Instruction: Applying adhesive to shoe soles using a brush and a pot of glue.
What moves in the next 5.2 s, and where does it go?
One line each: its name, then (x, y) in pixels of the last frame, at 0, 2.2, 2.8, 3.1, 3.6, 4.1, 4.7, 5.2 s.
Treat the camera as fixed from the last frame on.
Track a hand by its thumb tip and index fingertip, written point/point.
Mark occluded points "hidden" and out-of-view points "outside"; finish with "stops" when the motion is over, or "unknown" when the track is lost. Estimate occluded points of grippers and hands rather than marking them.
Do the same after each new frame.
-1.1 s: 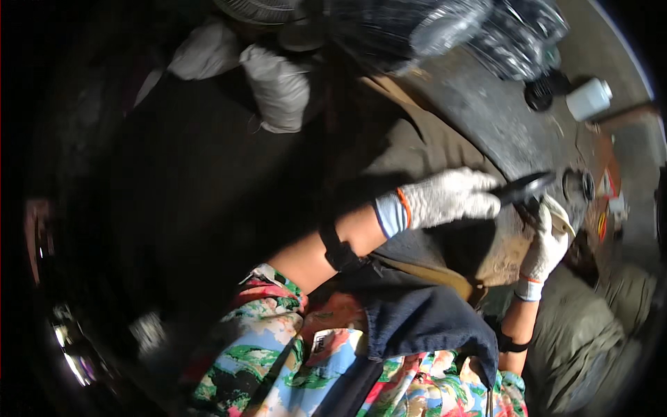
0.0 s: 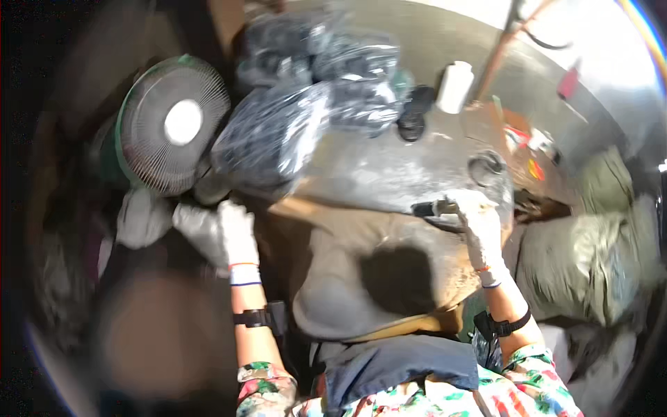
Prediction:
wooden-handled glue brush: (442, 208) (513, 172) stops
clear plastic bag: (273, 138) hidden hidden hidden (414, 262) (407, 268) stops
stack of black shoe soles: (273, 141) hidden hidden hidden (413, 263) (406, 267) (404, 266) (408, 258)
left hand: (215, 225)/(229, 203) (361, 203)/(361, 179) (434, 197)/(421, 185) (441, 210)/(426, 202) (433, 278)/(422, 268) (393, 228)/(386, 201) (414, 214)/(405, 201) (388, 199)/(380, 198)
right hand: (458, 207)/(453, 194) (374, 146)/(368, 145) (432, 187)/(434, 170) (436, 200)/(443, 187) (458, 219)/(455, 213) (423, 223)/(422, 206) (425, 197)/(420, 194) (453, 213)/(450, 207)

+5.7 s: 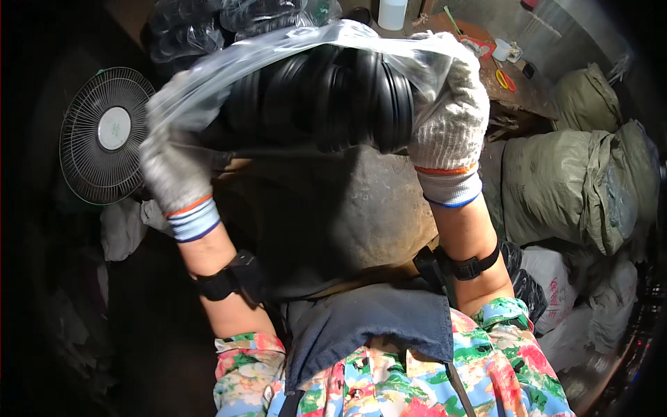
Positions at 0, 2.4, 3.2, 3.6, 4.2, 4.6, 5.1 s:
wooden-handled glue brush: (453, 76) (453, 76) (453, 76) (445, 76) (462, 49) (441, 69) (473, 56)
clear plastic bag: (307, 63) (636, 203) (621, 186) stops
stack of black shoe soles: (318, 102) (347, 162) stops
black shoe sole: hidden (298, 171) (265, 178) (259, 177) (289, 158) (241, 132) (294, 105)
left hand: (170, 119)/(181, 95) (254, 171)/(252, 159) (250, 190)/(256, 175) (237, 166)/(235, 147) (313, 197)/(288, 164) (245, 174)/(242, 147) (260, 115)/(314, 94)
right hand: (411, 72)/(415, 48) (637, 226)/(641, 218) (487, 86)/(482, 74) (451, 70)/(446, 70) (457, 55)/(454, 50) (444, 75)/(444, 70) (488, 61)/(483, 61)

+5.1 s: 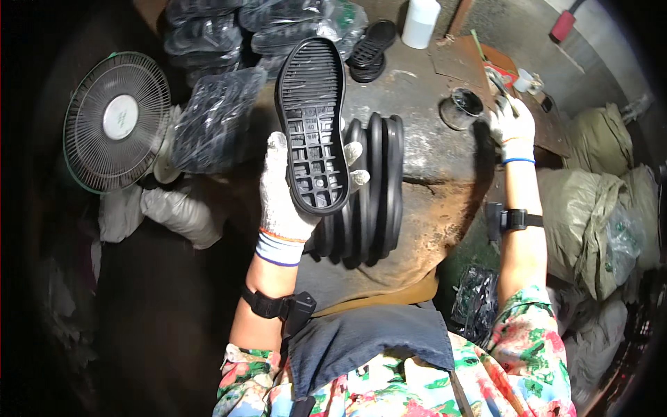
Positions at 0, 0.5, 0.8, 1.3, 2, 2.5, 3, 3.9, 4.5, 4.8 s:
wooden-handled glue brush: (501, 91) (440, 81) (402, 120) (405, 207) (448, 118) (432, 91) (412, 135) (351, 247) (380, 202) (410, 154)
black shoe sole: (313, 127) (379, 152) (368, 158) (366, 139) (370, 164) (373, 167) (365, 170) (326, 139) (344, 169) (324, 238)
left hand: (276, 133)/(335, 117) (336, 146)/(386, 147) (327, 146)/(378, 146) (319, 135)/(361, 143) (332, 162)/(373, 170) (330, 157)/(383, 159) (323, 162)/(376, 160) (278, 146)/(355, 140) (340, 192)/(348, 172) (296, 240)/(322, 228)
right hand: (515, 98)/(510, 98) (442, 80)/(439, 71) (400, 121)/(394, 109) (396, 218)/(392, 201) (447, 122)/(445, 113) (414, 95)/(415, 85) (399, 137)/(394, 123) (382, 262)/(360, 250) (392, 189)/(387, 173) (430, 139)/(423, 125)

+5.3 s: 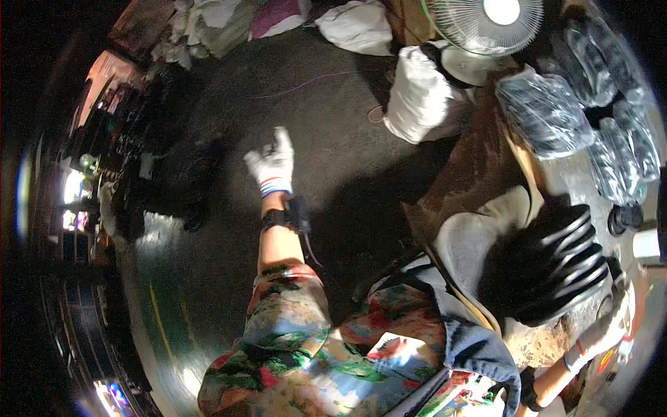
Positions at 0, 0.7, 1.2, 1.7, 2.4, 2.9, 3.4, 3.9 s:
wooden-handled glue brush: (623, 297) (625, 337) (613, 313) (625, 331) (603, 286) (568, 321) (621, 297) (628, 272)
black shoe sole: (542, 229) (542, 225) (537, 217) (605, 228) (575, 280) (593, 263) (586, 282) (585, 279)
left hand: (250, 154)/(269, 139) (523, 252)/(536, 216) (514, 239)/(527, 204) (593, 206)/(600, 239) (573, 247)/(572, 288) (586, 239)/(586, 259) (583, 268)/(582, 267) (580, 244)/(581, 276)
right hand: (621, 302)/(631, 284) (622, 336)/(628, 329) (614, 311)/(615, 310) (615, 333)/(619, 330) (604, 288)/(607, 280) (562, 320)/(570, 312) (615, 292)/(620, 289) (624, 264)/(630, 262)

